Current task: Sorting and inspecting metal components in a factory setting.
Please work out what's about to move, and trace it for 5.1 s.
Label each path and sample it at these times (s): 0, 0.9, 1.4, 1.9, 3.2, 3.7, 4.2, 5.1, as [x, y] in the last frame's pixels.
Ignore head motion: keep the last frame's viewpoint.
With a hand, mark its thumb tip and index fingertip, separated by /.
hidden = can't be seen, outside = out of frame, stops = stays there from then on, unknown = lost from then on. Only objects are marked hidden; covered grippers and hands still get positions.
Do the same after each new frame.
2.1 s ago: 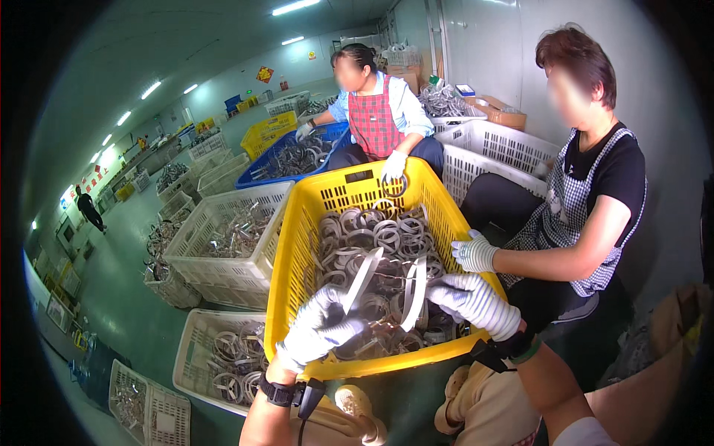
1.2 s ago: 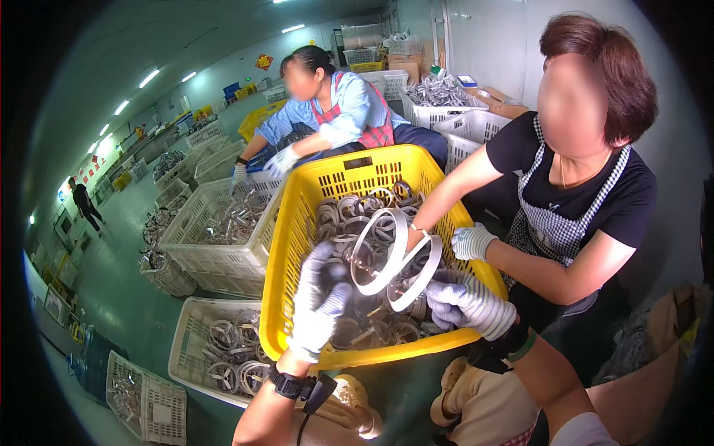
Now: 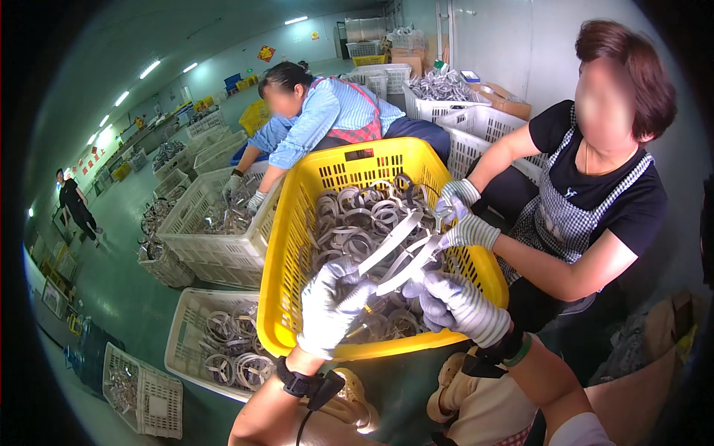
wire rack with metal rings: [402, 255] [485, 249] [485, 250] [501, 279] [464, 231] [389, 335] [455, 277] [429, 275]
stack of metal rings: hidden hidden hidden hidden [363, 277] [354, 268] [356, 276] [313, 258]
left hand: [373, 291]/[354, 263] [354, 267]/[353, 269] [359, 321]/[363, 314] [376, 299]/[366, 290] [346, 261]/[368, 255] [364, 278]/[378, 272] [384, 298]/[387, 282] [303, 261]/[309, 268]
right hand: [431, 278]/[409, 295] [458, 280]/[456, 307] [459, 269]/[460, 306] [478, 303]/[471, 330] [440, 261]/[430, 262] [403, 315]/[384, 288] [431, 279]/[425, 258] [428, 280]/[425, 244]

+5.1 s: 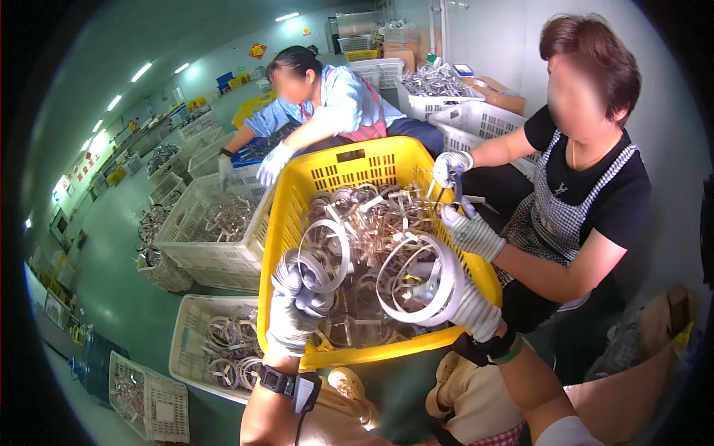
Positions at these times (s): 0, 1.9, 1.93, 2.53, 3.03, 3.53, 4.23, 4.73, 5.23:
wire rack with metal rings: [418, 281] [384, 257] [385, 256] [394, 236] [399, 231] [397, 229] [399, 230] [356, 215] [174, 347]
stack of metal rings: [306, 271] [275, 262] [275, 261] [274, 243] [289, 241] [301, 231] [291, 267] [306, 296] [187, 372]
left hand: [296, 275]/[302, 281] [316, 282]/[313, 267] [314, 281]/[312, 266] [326, 265]/[322, 246] [339, 265]/[336, 251] [331, 252]/[330, 238] [331, 273]/[326, 260] [339, 297]/[342, 294] [181, 360]/[181, 361]
right hand: [418, 287]/[414, 251] [413, 275]/[411, 276] [414, 273]/[412, 274] [427, 255]/[431, 265] [432, 251]/[425, 256] [437, 255]/[431, 260] [421, 266]/[409, 270] [375, 284]/[363, 271] [406, 269]/[396, 269]

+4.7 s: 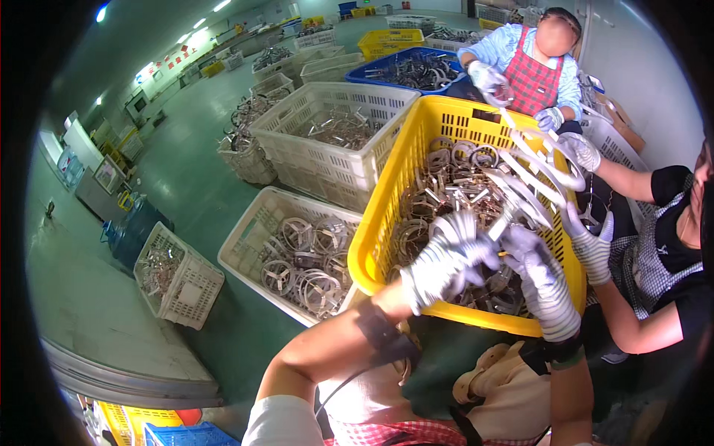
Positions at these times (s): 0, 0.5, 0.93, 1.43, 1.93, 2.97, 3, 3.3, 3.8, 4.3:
wire rack with metal rings: [533, 178] [247, 229] [257, 257] stops
stack of metal rings: [457, 232] [246, 258] [237, 224] [227, 164] [468, 203] [529, 338] [528, 325] [512, 275] [509, 240] [500, 247]
left hand: [494, 249]/[493, 247] [246, 244]/[245, 245] [232, 268]/[232, 269] [217, 157]/[228, 151] [488, 195]/[494, 188] [538, 376]/[544, 375] [541, 364]/[546, 364] [542, 304]/[546, 301] [527, 252]/[524, 272] [513, 282]/[519, 276]
right hand: [530, 252]/[517, 234] [551, 251]/[536, 247] [547, 252]/[532, 251] [562, 246]/[540, 244] [587, 246]/[568, 238] [488, 223]/[487, 220] [483, 218]/[482, 214] [477, 204]/[475, 195] [508, 195]/[509, 193] [528, 275]/[522, 265]

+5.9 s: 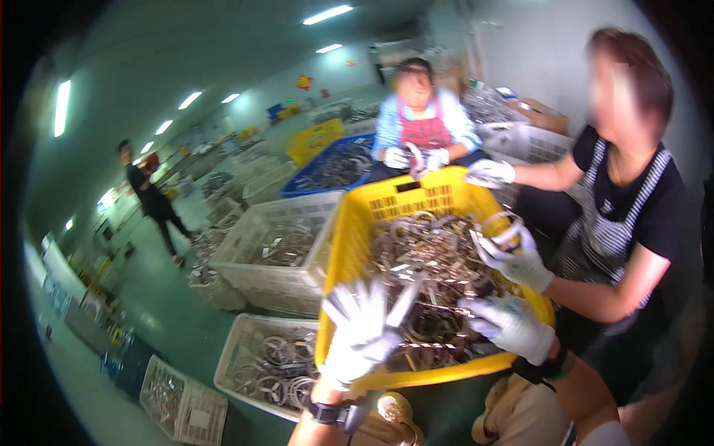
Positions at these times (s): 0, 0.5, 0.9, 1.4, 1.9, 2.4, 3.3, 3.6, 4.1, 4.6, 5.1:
stack of metal rings: [357, 308] [355, 311] [342, 310] [363, 310] [357, 307] [376, 309] [380, 312] [372, 306] [375, 304] [376, 302] [392, 309]
wire rack with metal rings: [437, 318] [444, 304] [442, 302] [438, 292] [447, 283] [451, 290] [457, 298] [458, 290] [460, 289] [451, 291] [498, 299]
left hand: [390, 332]/[402, 290] [409, 331]/[402, 322] [388, 318]/[373, 284] [428, 339]/[399, 292] [402, 312]/[368, 273] [436, 332]/[417, 299] [439, 337]/[430, 311] [421, 320]/[390, 280] [428, 320]/[416, 291] [433, 322]/[418, 295] [426, 327]/[431, 317]
right hand: [476, 322]/[466, 307] [481, 315]/[473, 296] [468, 320]/[467, 326] [471, 318]/[456, 330] [472, 313]/[458, 320] [471, 312]/[453, 324] [467, 317]/[460, 319] [480, 309]/[459, 319] [466, 305]/[453, 317] [473, 308]/[449, 325] [472, 311]/[464, 303]

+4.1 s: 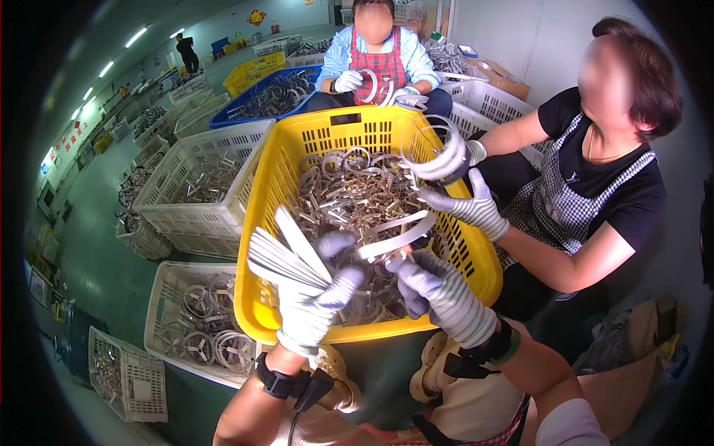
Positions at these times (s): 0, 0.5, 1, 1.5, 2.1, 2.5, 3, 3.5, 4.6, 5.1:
stack of metal rings: [289, 255] [291, 252] [312, 261] [358, 276] [303, 263] [284, 255] [278, 272] [277, 296] [275, 268] [282, 258]
wire rack with metal rings: [397, 239] [387, 240] [445, 255] [454, 270] [474, 235] [369, 261] [374, 270] [371, 285] [378, 255] [391, 239]
left hand: [357, 276]/[342, 238] [363, 279]/[344, 244] [354, 285]/[360, 273] [397, 320]/[404, 301] [353, 297]/[350, 283] [288, 251]/[296, 263] [323, 303]/[317, 284] [326, 323]/[320, 304] [323, 280]/[305, 245] [333, 273]/[314, 234]
right hand: [405, 259]/[388, 273] [415, 265]/[384, 285] [412, 267]/[401, 255] [407, 292]/[391, 273] [443, 250]/[428, 253] [410, 287]/[403, 266] [415, 285]/[411, 267] [408, 303]/[407, 284] [410, 284]/[392, 289] [413, 267]/[396, 279]

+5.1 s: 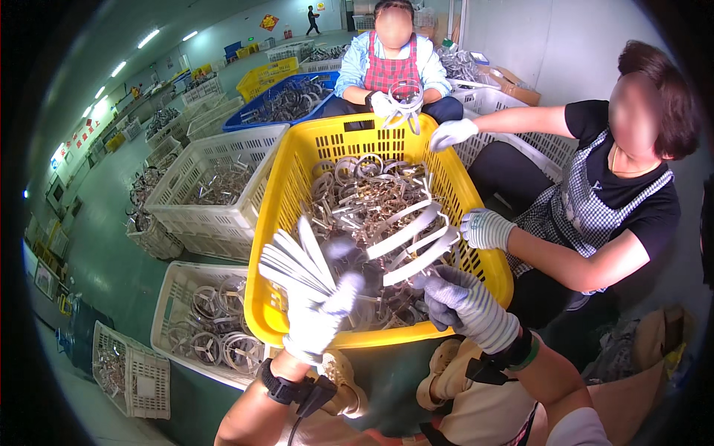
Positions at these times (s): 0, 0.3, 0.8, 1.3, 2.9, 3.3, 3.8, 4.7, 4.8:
stack of metal rings: [297, 261] [308, 259] [338, 263] [307, 295] [291, 277] [301, 273] [357, 296] [167, 321] [166, 340]
wire rack with metal rings: [411, 245] [409, 253] [471, 253] [478, 240] [405, 271] [408, 264] [418, 233] [165, 306] [172, 316]
left hand: [350, 278]/[332, 237] [358, 276]/[342, 238] [373, 293]/[386, 280] [380, 307]/[388, 289] [356, 306]/[352, 268] [363, 307]/[365, 267] [420, 309]/[425, 296] [176, 316]/[177, 319] [180, 327]/[183, 331]
right hand: [432, 274]/[414, 286] [443, 280]/[416, 305] [438, 285]/[432, 284] [451, 265]/[439, 257] [440, 303]/[433, 278] [441, 294]/[435, 274] [437, 273]/[417, 259] [434, 250]/[414, 253] [428, 247]/[412, 255]

